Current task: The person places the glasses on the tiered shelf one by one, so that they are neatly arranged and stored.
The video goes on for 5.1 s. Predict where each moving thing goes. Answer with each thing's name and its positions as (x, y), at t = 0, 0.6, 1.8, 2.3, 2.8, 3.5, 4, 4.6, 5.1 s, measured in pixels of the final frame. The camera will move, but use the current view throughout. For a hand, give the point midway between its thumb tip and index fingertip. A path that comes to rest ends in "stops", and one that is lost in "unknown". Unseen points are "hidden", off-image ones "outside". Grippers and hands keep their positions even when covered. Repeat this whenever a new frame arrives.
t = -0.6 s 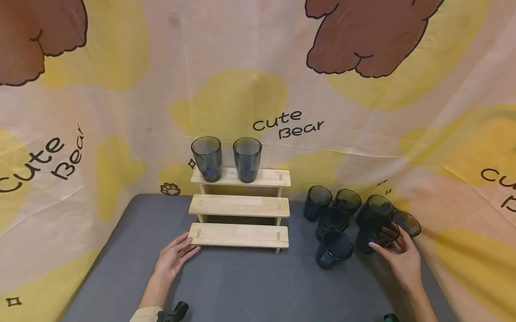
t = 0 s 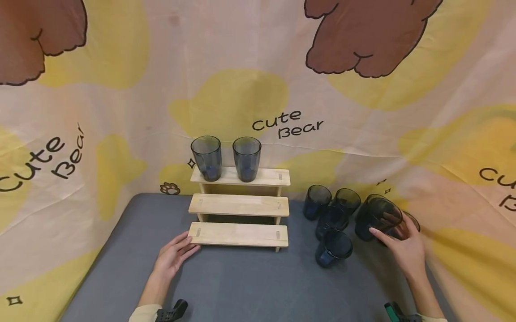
smoky blue glass tumbler: (379, 221) (371, 205) (316, 174) (303, 165) (291, 161) (281, 161) stops
right hand: (380, 220) (372, 203) (318, 171) (306, 161) (292, 155) (282, 154) (283, 156) (296, 166) (313, 186)

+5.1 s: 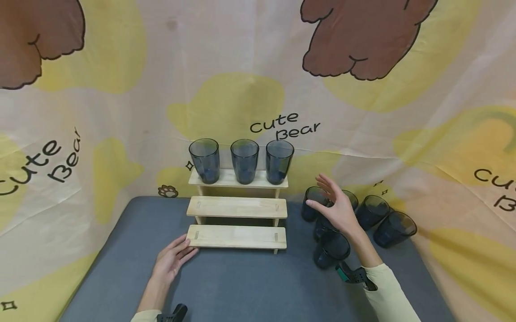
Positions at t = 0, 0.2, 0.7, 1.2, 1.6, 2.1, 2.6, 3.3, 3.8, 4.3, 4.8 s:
smoky blue glass tumbler: (331, 250) (331, 250) (331, 250) (331, 250) (331, 250) (332, 248) (331, 249) (323, 244) (309, 232) (286, 223) (261, 215)
right hand: (311, 188) (318, 197) (336, 218) (341, 233) (338, 245) (335, 249) (334, 249) (324, 240) (309, 230) (287, 220) (261, 213)

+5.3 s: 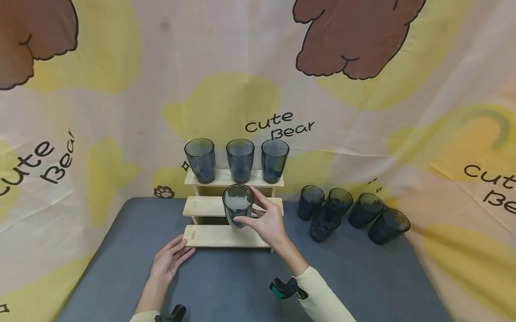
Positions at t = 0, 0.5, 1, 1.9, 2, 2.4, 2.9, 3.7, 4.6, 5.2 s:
smoky blue glass tumbler: (238, 206) (220, 201) (200, 200) (199, 194) stops
right hand: (239, 202) (220, 197) (201, 195) (199, 188) (199, 188) (208, 186) (243, 190) (285, 196) (330, 216) (326, 220)

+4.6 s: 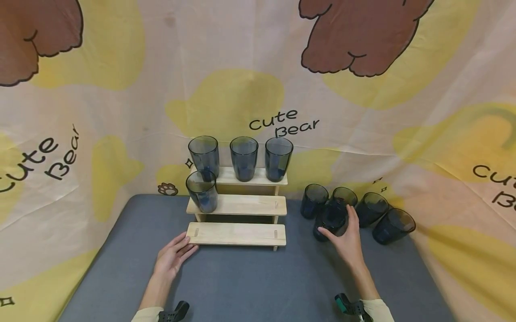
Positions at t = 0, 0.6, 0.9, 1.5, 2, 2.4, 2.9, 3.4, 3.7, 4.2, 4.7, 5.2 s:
smoky blue glass tumbler: (330, 222) (329, 222) (329, 222) (325, 225) (323, 216) (311, 207) (287, 196) (263, 194) (253, 193) (242, 192) stops
right hand: (333, 216) (330, 220) (328, 220) (325, 219) (323, 212) (311, 203) (287, 193) (262, 191) (251, 190) (239, 187) (240, 187) (249, 189)

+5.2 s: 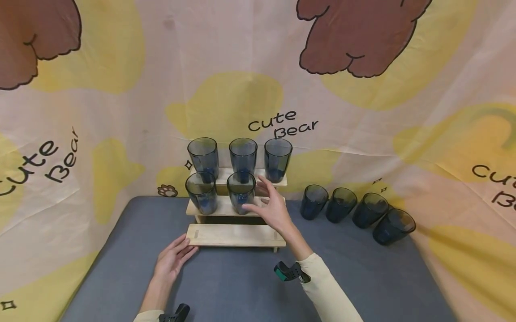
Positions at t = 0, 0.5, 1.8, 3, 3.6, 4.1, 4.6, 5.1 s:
smoky blue glass tumbler: (393, 226) (393, 226) (394, 227) (393, 230) (375, 235) (353, 229) (335, 217) (317, 205)
right hand: (249, 190) (284, 188) (399, 224) (396, 227) (377, 232) (354, 227) (336, 215) (317, 204)

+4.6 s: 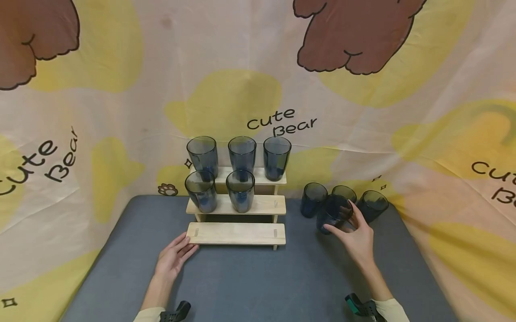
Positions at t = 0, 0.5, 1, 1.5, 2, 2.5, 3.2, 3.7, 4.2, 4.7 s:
smoky blue glass tumbler: (335, 215) (316, 203) (298, 196) (278, 193) stops
right hand: (335, 213) (316, 202) (297, 194) (277, 188) (278, 187) (289, 187) (345, 187) (379, 198) (374, 207) (373, 209)

